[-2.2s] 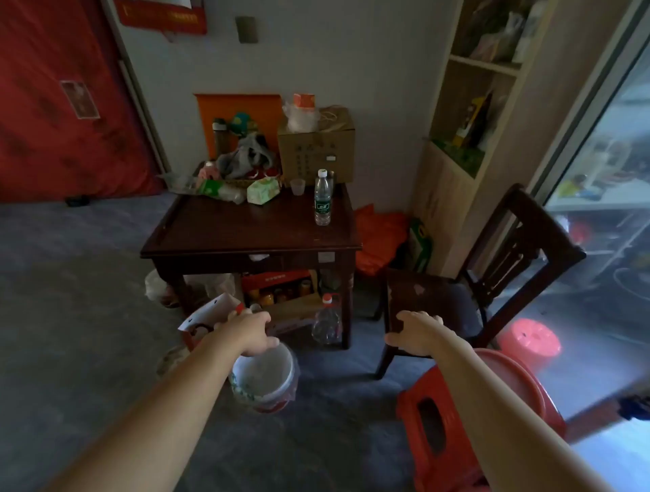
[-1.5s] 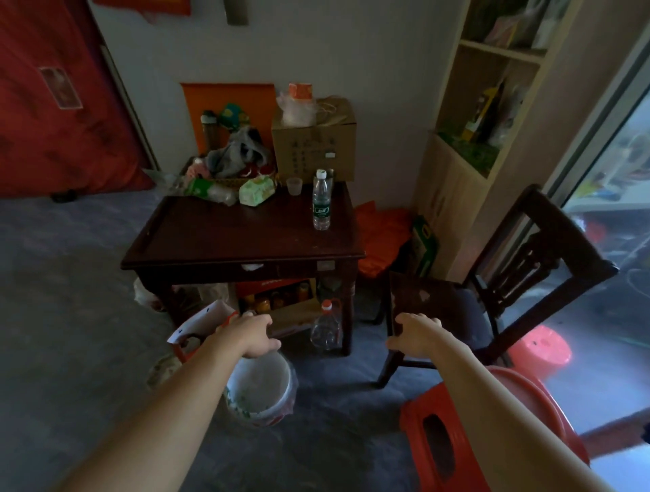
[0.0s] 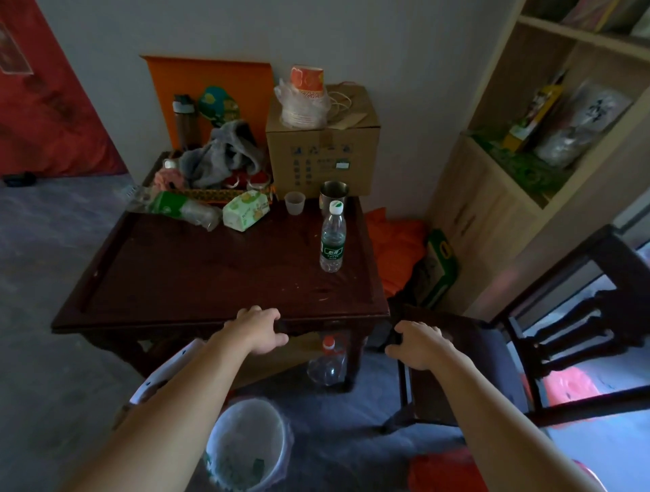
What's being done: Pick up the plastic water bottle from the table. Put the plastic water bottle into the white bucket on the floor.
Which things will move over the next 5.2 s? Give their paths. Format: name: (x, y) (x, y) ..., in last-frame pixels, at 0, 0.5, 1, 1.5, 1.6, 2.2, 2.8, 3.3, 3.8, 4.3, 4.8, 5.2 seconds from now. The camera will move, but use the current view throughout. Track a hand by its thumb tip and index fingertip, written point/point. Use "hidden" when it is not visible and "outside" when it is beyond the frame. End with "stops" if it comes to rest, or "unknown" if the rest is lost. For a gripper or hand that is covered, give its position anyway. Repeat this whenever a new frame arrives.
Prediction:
clear water bottle with white cap and green label: (332, 239) (332, 239) (332, 239) (332, 239) (332, 239) (332, 239) (332, 239) (334, 239) (336, 236) (343, 234) (358, 249) (340, 271)
left hand: (288, 334)/(278, 314) (288, 310)/(278, 294) (312, 283)/(298, 270) (308, 270)/(295, 259) (306, 263)/(294, 252) (322, 268)/(310, 246) (325, 276)/(313, 255) (324, 280)/(314, 257) (325, 278)/(314, 255) (342, 285)/(329, 254) (362, 301)/(341, 265) (341, 323)/(329, 276)
right hand: (387, 346)/(394, 334) (374, 311)/(380, 308) (383, 282)/(386, 277) (366, 275)/(371, 268) (364, 272)/(367, 266) (338, 272)/(346, 255) (328, 270)/(342, 246) (328, 269)/(337, 251) (329, 268)/(337, 252) (336, 274)/(341, 253) (348, 294)/(350, 269) (327, 318)/(334, 287)

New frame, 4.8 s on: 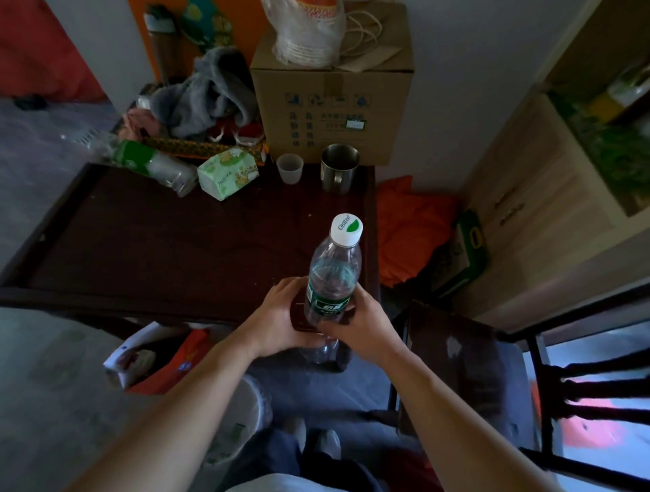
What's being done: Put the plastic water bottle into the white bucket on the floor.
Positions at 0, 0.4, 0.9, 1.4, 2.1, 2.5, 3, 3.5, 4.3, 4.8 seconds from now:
clear water bottle with white cap and green label: (333, 272) (298, 306) (228, 391) (185, 478) outside outside (130, 456) (212, 412) (230, 395) (234, 391)
left hand: (331, 341)/(318, 277) (290, 378)/(287, 303) (209, 460)/(226, 365) outside/(188, 444) outside/(124, 489) outside/(39, 468) outside/(91, 443) (177, 457)/(188, 410) (205, 429)/(206, 394) (209, 420)/(208, 391)
right hand: (316, 325)/(329, 285) (277, 360)/(299, 312) (200, 441)/(242, 382) outside/(212, 460) outside outside outside/(138, 457) (197, 443)/(215, 413) (217, 429)/(234, 403) (223, 421)/(238, 404)

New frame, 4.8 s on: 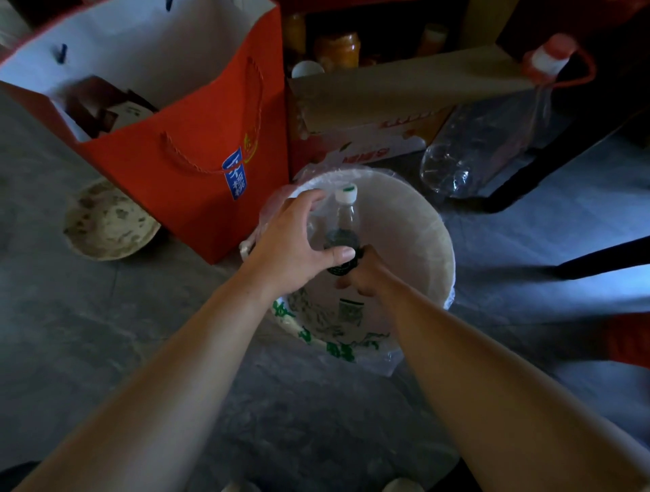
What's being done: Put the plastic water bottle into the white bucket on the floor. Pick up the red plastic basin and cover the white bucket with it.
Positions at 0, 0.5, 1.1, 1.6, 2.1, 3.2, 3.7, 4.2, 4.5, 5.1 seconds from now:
clear water bottle with white cap and green label: (343, 231) (341, 241) (351, 257) stops
left hand: (352, 248)/(326, 188) (361, 254)/(336, 195) (346, 273)/(322, 203) unknown
right hand: (333, 286)/(347, 260) (338, 261)/(353, 259) (368, 274)/(380, 245) unknown

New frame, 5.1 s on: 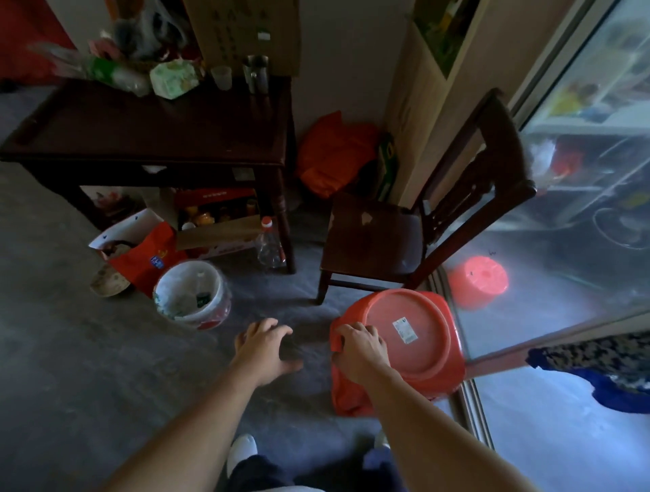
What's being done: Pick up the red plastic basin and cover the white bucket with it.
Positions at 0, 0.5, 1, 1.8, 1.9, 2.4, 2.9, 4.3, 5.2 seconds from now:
shallow round red plastic basin with white sticker: (406, 331) (406, 331) (406, 331) (403, 328) (404, 328) (406, 327) (408, 319) (192, 299) (41, 292)
left hand: (304, 361)/(293, 328) (398, 351)/(375, 326) (384, 340)/(365, 324) (375, 329)/(352, 323) (379, 327)/(352, 324) (380, 325)/(367, 326) (381, 316)/(368, 318) (96, 308)/(121, 305) outside
right hand: (336, 351)/(335, 329) (453, 350)/(447, 335) (432, 350)/(444, 362) (434, 352)/(437, 362) (431, 348)/(432, 355) (427, 350)/(425, 339) (440, 338)/(432, 327) (213, 322)/(232, 307) (49, 315)/(73, 302)

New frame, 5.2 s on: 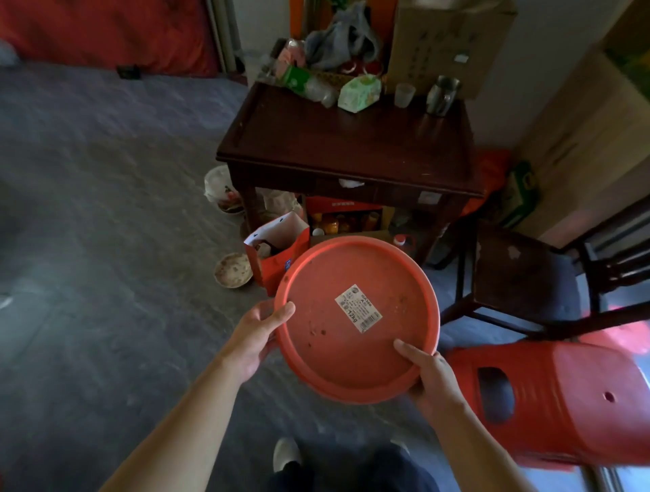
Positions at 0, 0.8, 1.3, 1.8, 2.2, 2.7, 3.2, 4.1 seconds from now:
shallow round red plastic basin with white sticker: (356, 318) (358, 268) (339, 280) (332, 288) (327, 298) stops
left hand: (298, 308)/(294, 304) (327, 249)/(318, 262) (312, 261)/(307, 271) (293, 260)/(294, 264) (303, 253)/(305, 258) (305, 255)/(306, 260) (310, 267)/(307, 263) (316, 265)/(313, 259)
right hand: (392, 350)/(393, 334) (385, 286)/(381, 285) (361, 292)/(360, 289) (347, 287)/(349, 285) (344, 291)/(343, 287) (340, 292)/(350, 286) (326, 298)/(326, 276) (317, 308)/(315, 282)

